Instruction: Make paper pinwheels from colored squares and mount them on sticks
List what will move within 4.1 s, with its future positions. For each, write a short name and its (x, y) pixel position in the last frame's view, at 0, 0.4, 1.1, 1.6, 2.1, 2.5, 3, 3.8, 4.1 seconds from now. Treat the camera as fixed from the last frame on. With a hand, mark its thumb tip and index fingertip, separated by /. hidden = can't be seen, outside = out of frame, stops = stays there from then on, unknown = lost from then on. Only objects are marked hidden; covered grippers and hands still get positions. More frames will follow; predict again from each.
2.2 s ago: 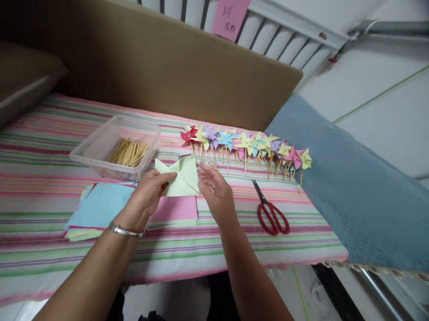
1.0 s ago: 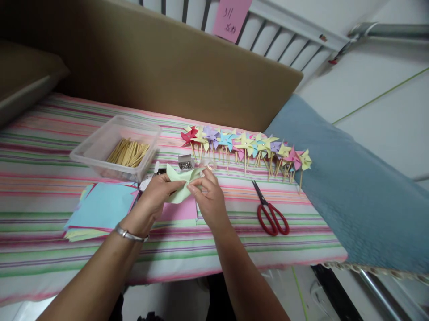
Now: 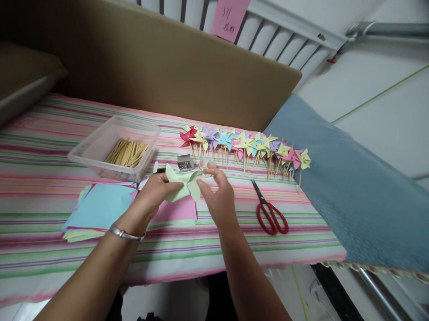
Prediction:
light green paper pinwheel: (184, 184) (189, 199) (192, 187) (190, 184) (176, 178) (170, 175) (181, 181) stops
left hand: (187, 185)/(186, 182) (193, 202)/(192, 203) (192, 187)/(182, 161) (195, 184)/(192, 180) (180, 176)/(177, 174) (175, 175)/(172, 171) (189, 184)/(187, 179) (189, 185)/(187, 181) (190, 186)/(186, 185)
right hand: (199, 182)/(202, 172) (197, 199)/(186, 179) (197, 188)/(199, 166) (193, 183)/(197, 167) (191, 185)/(193, 168) (189, 191)/(179, 186) (188, 186)/(188, 188) stops

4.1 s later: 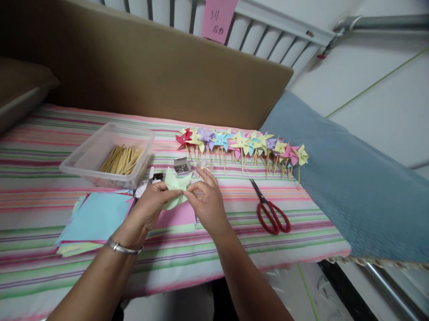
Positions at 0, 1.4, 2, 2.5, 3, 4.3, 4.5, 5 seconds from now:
light green paper pinwheel: (178, 188) (178, 180) (178, 179) (178, 181) (175, 182) (177, 185) stops
left hand: (186, 191)/(182, 190) (180, 180)/(180, 180) (177, 180)/(177, 179) (178, 181)/(178, 180) (180, 181)/(177, 179) (183, 184)/(176, 192) (183, 183)/(176, 192) (185, 186)/(179, 191)
right hand: (187, 192)/(187, 194) (183, 187)/(182, 186) (182, 188)/(181, 188) (183, 189)/(182, 191) (190, 187)/(189, 182) (186, 188)/(186, 191) (185, 188)/(185, 193) (185, 190)/(188, 195)

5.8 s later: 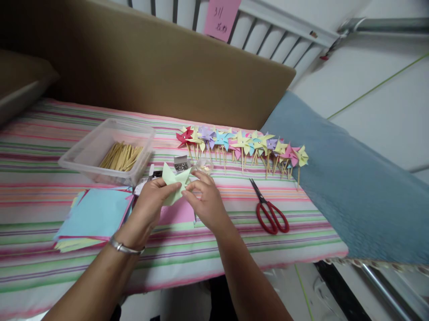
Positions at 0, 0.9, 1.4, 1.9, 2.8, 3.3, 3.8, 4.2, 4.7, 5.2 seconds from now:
light green paper pinwheel: (177, 183) (169, 172) (175, 176) (176, 176) (155, 167) (31, 142) (5, 143) (32, 145) (58, 148) (126, 157)
small metal pin: hidden hidden hidden hidden hidden hidden hidden hidden (164, 175) (175, 203)
left hand: (185, 184)/(182, 181) (169, 174)/(168, 174) (176, 177)/(174, 180) (177, 177)/(178, 177) (159, 167)/(153, 175) (41, 143)/(31, 157) (16, 143)/(13, 155) (37, 143)/(36, 160) (64, 148)/(58, 162) (133, 160)/(121, 171)
right hand: (184, 191)/(185, 193) (180, 186)/(177, 190) (181, 187)/(181, 187) (180, 187)/(183, 187) (188, 182)/(187, 187) (177, 187)/(179, 190) (158, 177)/(154, 180) (156, 177)/(156, 180) (165, 179)/(165, 183) (179, 203)/(178, 207)

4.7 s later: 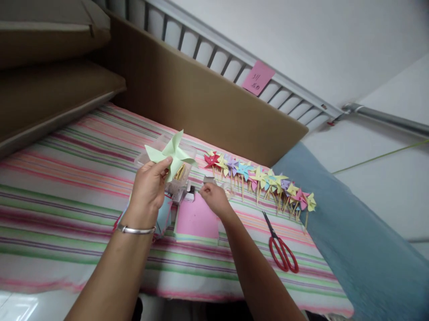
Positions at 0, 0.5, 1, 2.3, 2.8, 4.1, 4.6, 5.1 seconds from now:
light green paper pinwheel: (171, 157) (201, 172) (208, 177) (207, 177) (208, 177) (208, 177) (212, 186) (221, 194)
small metal pin: (202, 189) (206, 217) (206, 212) (206, 211) (208, 212) (206, 211) (222, 203) (229, 202)
left hand: (176, 159)/(166, 166) (206, 175)/(194, 181) (211, 180)/(201, 184) (209, 180)/(200, 183) (209, 180)/(200, 183) (211, 181)/(201, 183) (217, 186)/(210, 186) (225, 196)/(220, 194)
right hand: (202, 193)/(200, 196) (210, 218)/(208, 221) (210, 214)/(204, 213) (209, 212)/(206, 216) (212, 212)/(209, 218) (209, 213)/(205, 212) (226, 205)/(221, 204) (233, 203)/(229, 203)

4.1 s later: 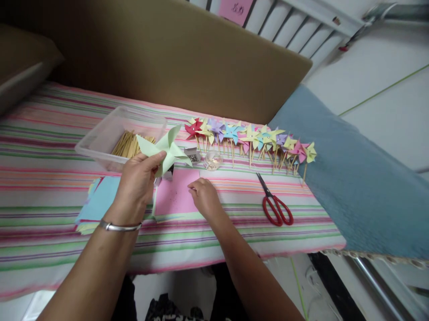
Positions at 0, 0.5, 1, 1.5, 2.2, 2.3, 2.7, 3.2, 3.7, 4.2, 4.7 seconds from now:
light green paper pinwheel: (165, 151) (175, 160) (189, 168) (191, 173) (192, 171) (192, 171) (193, 170) (195, 171) stops
small metal pin: (188, 187) (201, 176) (199, 175) (196, 174) (197, 175) hidden hidden hidden hidden hidden hidden
left hand: (168, 154)/(159, 160) (179, 160)/(174, 160) (194, 168)/(190, 167) (198, 172)/(195, 169) (200, 173)/(198, 169) (200, 173)/(199, 169) (199, 175)/(199, 170) (201, 176)/(199, 172) (204, 177)/(200, 172) (203, 178)/(200, 174) (200, 178)/(198, 175)
right hand: (191, 189)/(187, 188) (207, 177)/(201, 178) (204, 175)/(199, 176) (199, 175)/(196, 176) (200, 176)/(196, 175) (200, 177)/(197, 175) (201, 176)/(199, 176) stops

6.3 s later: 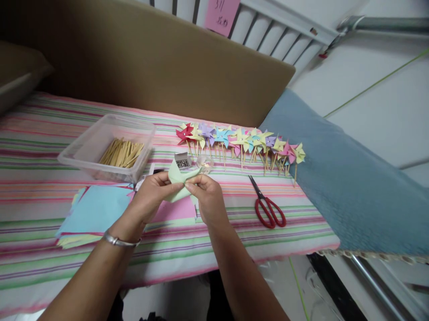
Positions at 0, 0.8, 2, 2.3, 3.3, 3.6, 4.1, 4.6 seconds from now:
left hand: (186, 184)/(185, 179) (187, 186)/(179, 187) (183, 181)/(182, 180) stops

